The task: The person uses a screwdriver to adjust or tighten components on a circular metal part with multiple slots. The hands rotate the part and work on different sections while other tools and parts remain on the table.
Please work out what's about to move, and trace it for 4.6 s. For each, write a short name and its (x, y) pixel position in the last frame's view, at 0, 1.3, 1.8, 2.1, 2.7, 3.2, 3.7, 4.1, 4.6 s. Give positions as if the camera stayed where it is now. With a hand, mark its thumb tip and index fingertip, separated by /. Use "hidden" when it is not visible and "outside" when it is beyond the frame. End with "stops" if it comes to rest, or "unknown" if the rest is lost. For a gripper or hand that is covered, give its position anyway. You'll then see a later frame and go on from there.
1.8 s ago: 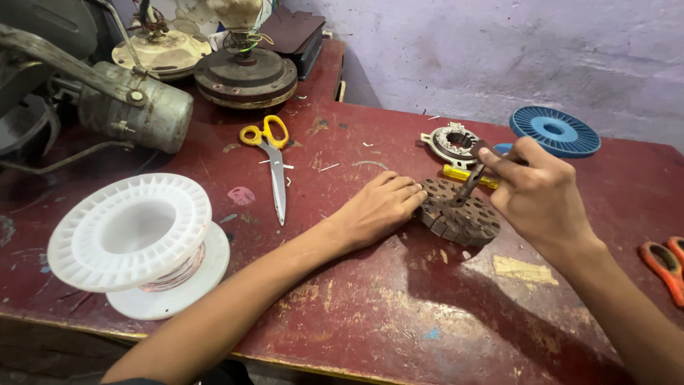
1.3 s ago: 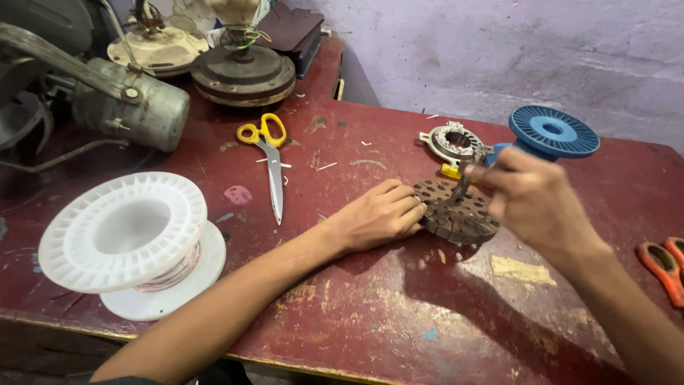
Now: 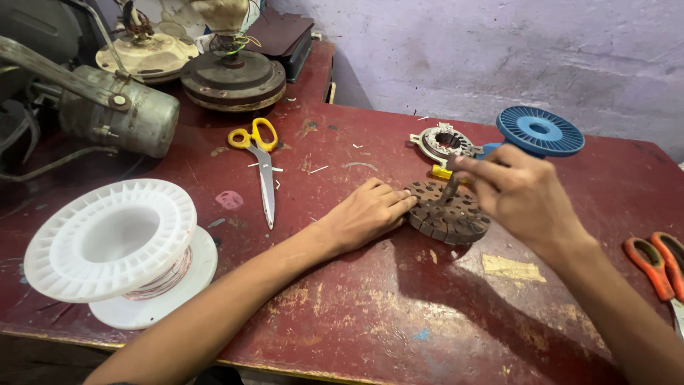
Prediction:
small dark brown sandpaper piece: (455, 163) (447, 202) (472, 160) (474, 155) (464, 183) (482, 168) (448, 202) (445, 199) (467, 179)
left hand: (403, 218)/(413, 198) (408, 231)/(420, 207) (398, 219)/(411, 204) (403, 223)/(412, 206) (427, 231)/(405, 233) (419, 233)/(414, 186) (422, 231)/(412, 191) (418, 241)/(411, 192) (413, 237)/(414, 198)
right hand: (465, 176)/(458, 167) (474, 207)/(450, 198) (491, 165)/(471, 161) (491, 154)/(493, 161) (469, 177)/(458, 174) (490, 180)/(484, 161) (458, 207)/(454, 195) (454, 204)/(454, 192) (479, 182)/(478, 177)

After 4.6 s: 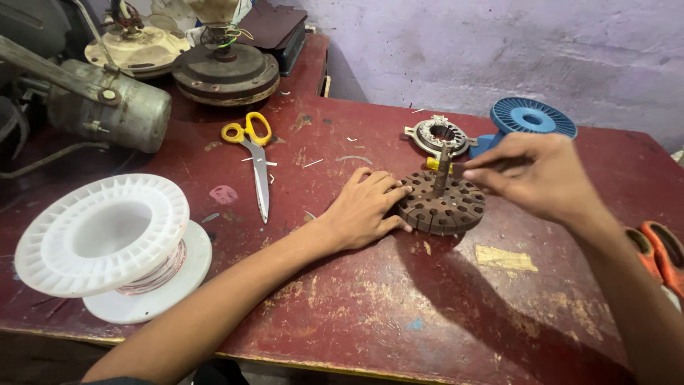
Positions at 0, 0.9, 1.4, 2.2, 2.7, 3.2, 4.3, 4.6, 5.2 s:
small dark brown sandpaper piece: (461, 170) (445, 187) (451, 157) (442, 161) (435, 181) (449, 162) (435, 187) (449, 161) (441, 169)
left hand: (408, 229)/(408, 190) (408, 221)/(411, 187) (397, 208)/(398, 197) (392, 212)/(400, 185) (395, 205)/(402, 189) (394, 224)/(398, 175) (386, 214)/(402, 182) (395, 219)/(402, 186) (396, 227)/(400, 181)
right hand: (472, 173)/(471, 168) (468, 193)/(450, 185) (468, 166)/(460, 150) (454, 164)/(455, 162) (442, 182)/(450, 174) (457, 166)/(458, 162) (440, 195)/(449, 194) (454, 171)/(459, 167) (453, 172)/(456, 168)

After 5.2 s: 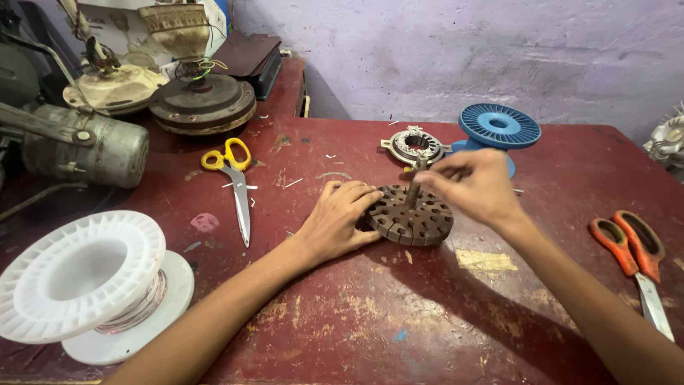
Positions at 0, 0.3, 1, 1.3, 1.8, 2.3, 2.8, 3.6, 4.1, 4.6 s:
small dark brown sandpaper piece: (415, 176) (412, 184) (411, 202) (413, 201) (418, 173) (416, 193) (422, 170) (418, 178) (417, 201) (424, 168)
right hand: (425, 179)/(430, 174) (422, 191)/(429, 185) (418, 209)/(422, 195) (421, 205)/(425, 194) (430, 172)/(428, 163) (440, 195)/(424, 190) (434, 172)/(433, 163) (435, 178)/(425, 177) (439, 197)/(429, 194) (437, 174)/(439, 167)

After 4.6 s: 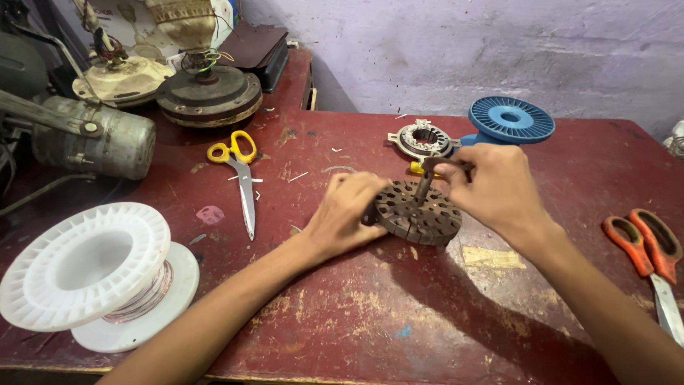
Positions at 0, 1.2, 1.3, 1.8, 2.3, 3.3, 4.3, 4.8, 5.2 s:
small dark brown sandpaper piece: (432, 165) (432, 169) (421, 199) (429, 167) (423, 193) (435, 172) (463, 157) (460, 142) (450, 161)
left hand: (381, 231)/(383, 185) (383, 225)/(382, 195) (394, 239)/(377, 208) (386, 230)/(388, 198) (382, 223)/(385, 191) (384, 229)/(387, 190) (372, 197)/(359, 202) (379, 195)/(371, 226) (372, 187)/(367, 193)
right hand: (445, 171)/(448, 164) (448, 175)/(441, 171) (435, 202)/(438, 193) (437, 171)/(434, 169) (438, 194)/(431, 189) (443, 177)/(440, 174) (481, 159)/(486, 168) (470, 144)/(469, 149) (466, 167)/(458, 173)

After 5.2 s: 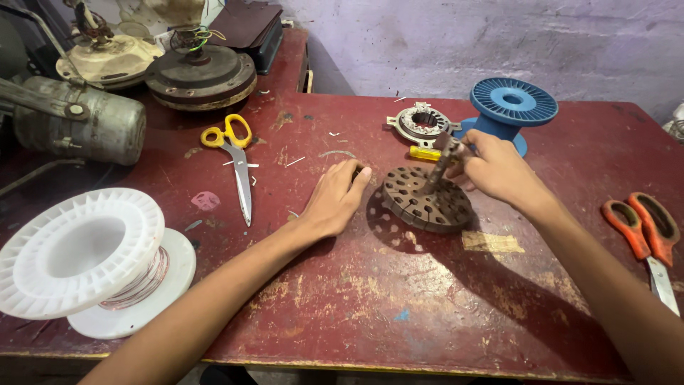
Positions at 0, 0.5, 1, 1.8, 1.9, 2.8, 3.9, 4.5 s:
small dark brown sandpaper piece: (446, 142) (439, 146) (430, 148) (456, 127) (467, 151) (444, 212) (442, 202) (436, 211)
left hand: (366, 170)/(361, 177) (371, 175)/(367, 170) (375, 177)/(367, 183) (392, 200)/(373, 189) (394, 189)/(374, 188) (412, 166)/(389, 177) (418, 174)/(391, 181) (416, 173)/(388, 176)
right hand: (463, 148)/(454, 155) (454, 148)/(457, 154) (441, 152)/(442, 152) (476, 134)/(460, 124) (485, 157)/(471, 149) (446, 224)/(446, 207) (456, 205)/(443, 197) (458, 222)/(440, 216)

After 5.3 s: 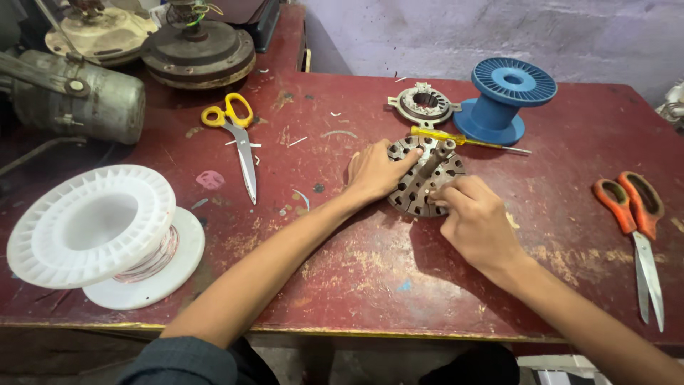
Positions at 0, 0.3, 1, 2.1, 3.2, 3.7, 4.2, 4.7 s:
small dark brown sandpaper piece: (433, 200) (445, 184) (433, 202) hidden (434, 188) (409, 213) stops
right hand: (455, 212)/(438, 203) (464, 192)/(446, 182) (454, 204)/(435, 196) (445, 211)/(427, 208) (446, 202)/(437, 185) (439, 226)/(416, 213) (432, 220)/(409, 206) (430, 224)/(409, 207)

